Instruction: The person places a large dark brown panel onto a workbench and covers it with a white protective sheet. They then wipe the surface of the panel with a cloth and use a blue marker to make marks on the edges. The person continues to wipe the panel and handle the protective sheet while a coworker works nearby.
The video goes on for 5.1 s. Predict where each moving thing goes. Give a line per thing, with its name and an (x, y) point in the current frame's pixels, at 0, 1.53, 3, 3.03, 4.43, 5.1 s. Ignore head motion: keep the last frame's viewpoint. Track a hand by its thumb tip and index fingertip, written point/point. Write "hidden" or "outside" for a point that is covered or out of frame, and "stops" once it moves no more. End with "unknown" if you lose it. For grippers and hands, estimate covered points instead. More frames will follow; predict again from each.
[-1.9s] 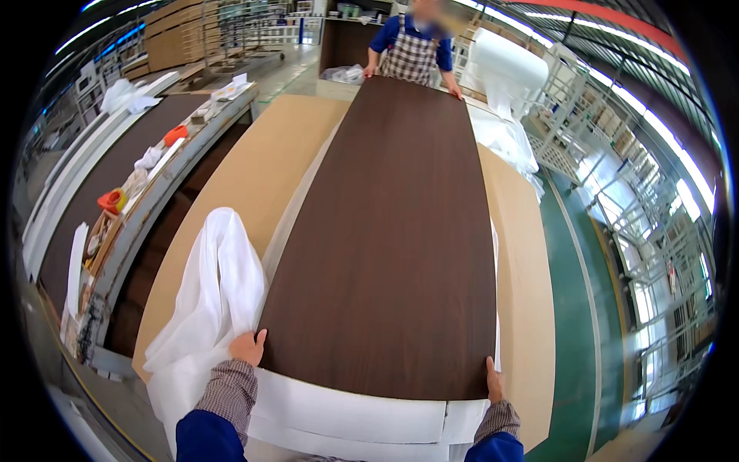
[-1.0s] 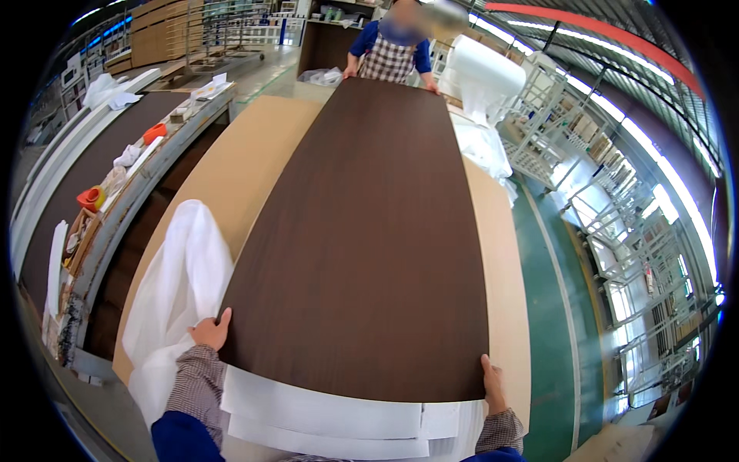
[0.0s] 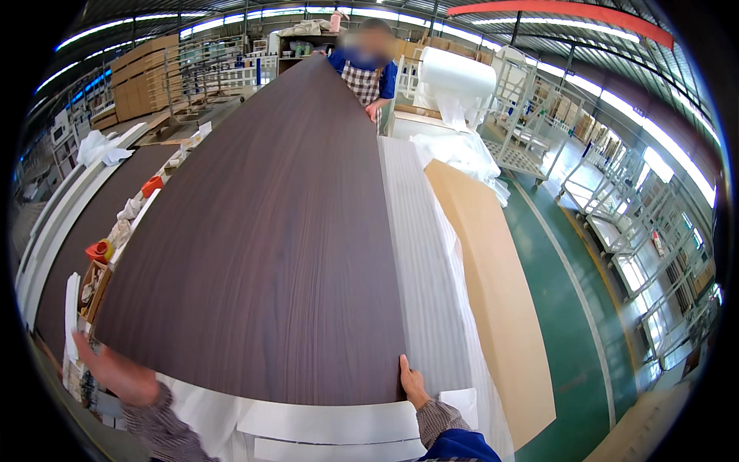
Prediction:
dark brown panel with pale back: (277, 231) (491, 250) (366, 272) (361, 271) (370, 271) (369, 279)
left hand: (85, 330)/(109, 300) (365, 427)/(365, 404) (366, 438)/(369, 417) (367, 438)/(370, 417) (257, 349)/(251, 362) (259, 351)/(247, 356)
right hand: (404, 357)/(401, 374) (434, 363)/(441, 353) (430, 361)/(415, 358) (422, 360)/(408, 357) (390, 395)/(380, 393) (463, 362)/(475, 361)

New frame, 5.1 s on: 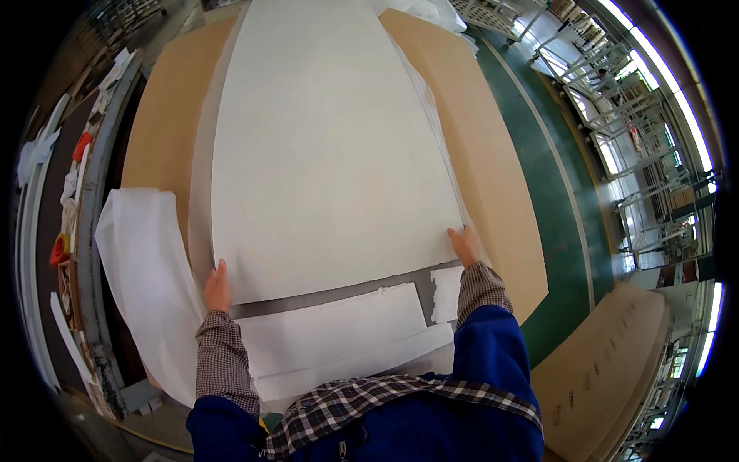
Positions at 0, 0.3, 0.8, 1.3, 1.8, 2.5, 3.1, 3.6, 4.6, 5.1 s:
dark brown panel with pale back: (323, 144) (328, 151) (335, 163) (304, 171) stops
white protective foam sheet: (150, 289) (150, 289) (150, 289) (150, 289) (150, 289) (150, 289) (150, 289) (150, 289) (158, 398) (158, 436)
wide white foam strip: (333, 329) (333, 329) (333, 329) (333, 329) (316, 316) (321, 304) (312, 303) stops
narrow white foam strip: (352, 364) (352, 364) (352, 364) (352, 364) (343, 363) (337, 353) (324, 344) stops
left hand: (225, 265)/(217, 273) (225, 265)/(208, 272) (236, 307)/(210, 293) (287, 387)/(242, 356) (278, 383)/(248, 363) (280, 369)/(247, 341) (282, 372)/(248, 340) (237, 368)/(195, 361) (201, 461)/(185, 459) outside
right hand: (450, 229)/(461, 227) (447, 239)/(464, 235) (453, 266)/(474, 250) (449, 297)/(482, 279) (367, 371)/(366, 337) (351, 362)/(334, 345) (337, 366)/(328, 338) (330, 351)/(325, 323) (335, 336)/(329, 305) (200, 405)/(167, 372)

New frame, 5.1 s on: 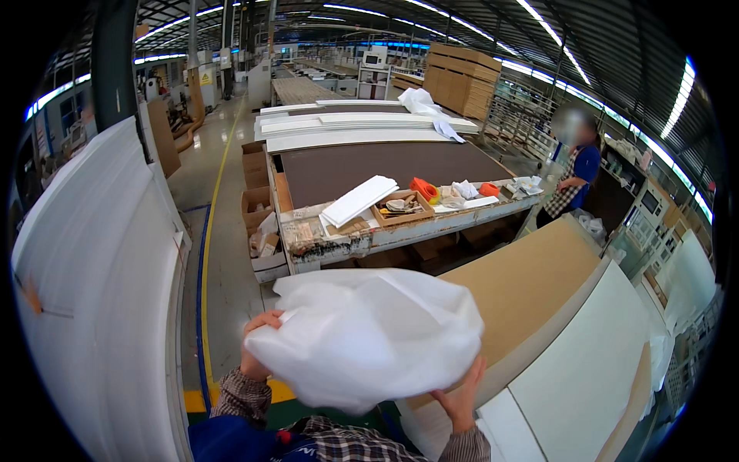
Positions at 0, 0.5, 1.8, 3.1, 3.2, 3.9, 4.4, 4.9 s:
white protective foam sheet: (364, 335) (264, 328) (435, 280) (612, 267) (623, 250) (610, 291) stops
left hand: (277, 330)/(284, 326) (269, 319)/(279, 313) (336, 238)/(352, 238) (641, 200)/(645, 186) (652, 202)/(657, 180) (543, 330)/(549, 330) (488, 354)/(483, 358) (445, 372)/(443, 373)
right hand: (429, 389)/(472, 360) (288, 355)/(285, 344) (464, 317)/(501, 315) (535, 440)/(567, 430) (543, 422)/(572, 407) (597, 368)/(594, 377) (597, 363)/(600, 366) (555, 410)/(557, 410)

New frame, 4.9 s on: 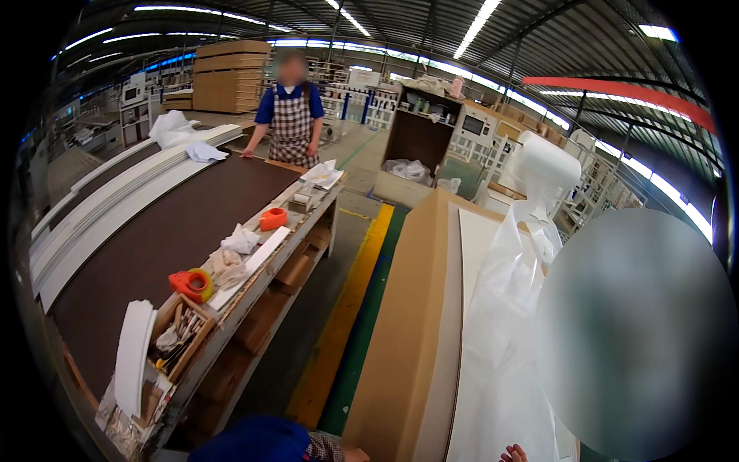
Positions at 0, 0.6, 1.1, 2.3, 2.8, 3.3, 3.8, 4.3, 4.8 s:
white protective foam sheet: (514, 323) (514, 323) (514, 323) (514, 323) (514, 430) (561, 426) (565, 422) (538, 415) (528, 389)
right hand: (514, 453)/(514, 445) outside outside outside outside unknown

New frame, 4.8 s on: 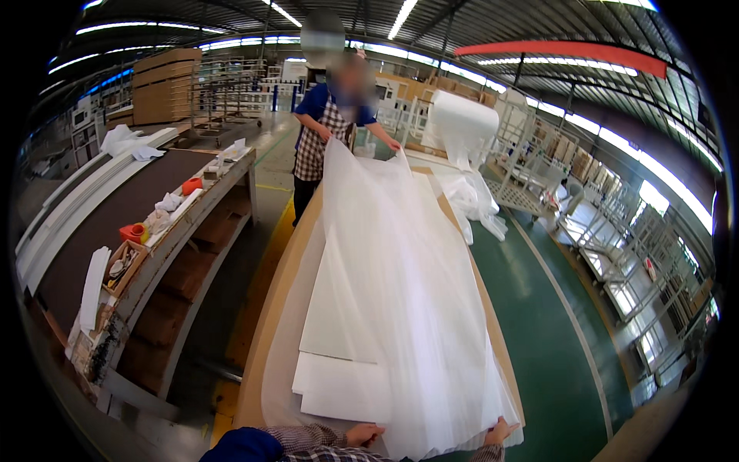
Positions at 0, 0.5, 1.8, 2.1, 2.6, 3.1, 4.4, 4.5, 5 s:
white protective foam sheet: (404, 289) (390, 279) (401, 309) (388, 303) (383, 295) (222, 211) stops
bundle of short white foam strips: (94, 289) (94, 289) (94, 289) (94, 289) (94, 289) (94, 289) (102, 294) (102, 294) (79, 293)
left hand: (384, 428)/(375, 434) (304, 414)/(303, 418) (232, 392)/(234, 397) (235, 394)/(238, 399) (248, 405)/(243, 408) (246, 430)/(241, 430) (103, 385)/(110, 391) (100, 380)/(108, 385) (76, 338)/(82, 338)
right hand: (501, 417)/(514, 419) (504, 404)/(501, 407) (491, 387)/(505, 380) (416, 402)/(437, 385) (422, 405)/(442, 387) (394, 405)/(419, 388) (110, 322)/(121, 314) (109, 321)/(121, 314) (88, 334)/(92, 329)

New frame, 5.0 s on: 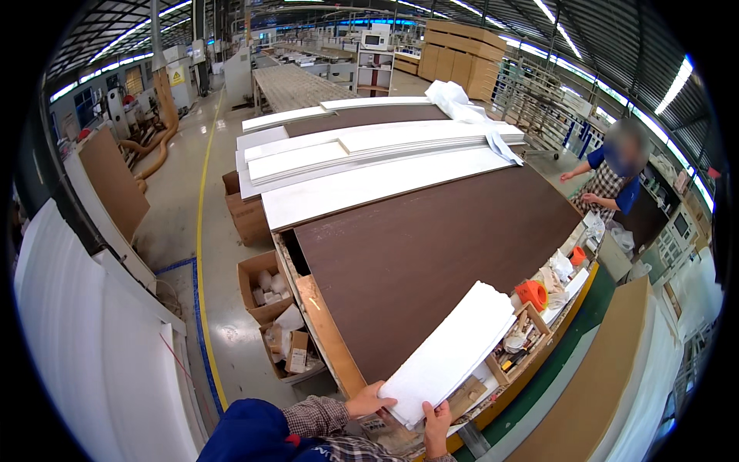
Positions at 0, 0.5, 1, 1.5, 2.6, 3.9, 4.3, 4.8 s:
dark brown panel: (439, 254) (439, 254) (439, 254) (449, 252) (467, 255) (580, 412) (602, 431) (616, 458)
bundle of short white foam strips: (450, 352) (314, 205) (316, 189) (316, 189) (316, 189) hidden hidden hidden
left hand: (396, 400)/(395, 389) (290, 246)/(284, 237) (264, 213)/(254, 220) (304, 246)/(302, 262) (307, 245)/(312, 260) (456, 440)/(453, 430) outside outside
right hand: (425, 403)/(431, 394) (388, 414)/(388, 410) (379, 398)/(375, 400) (386, 390)/(372, 393) (389, 390)/(381, 390) outside unknown

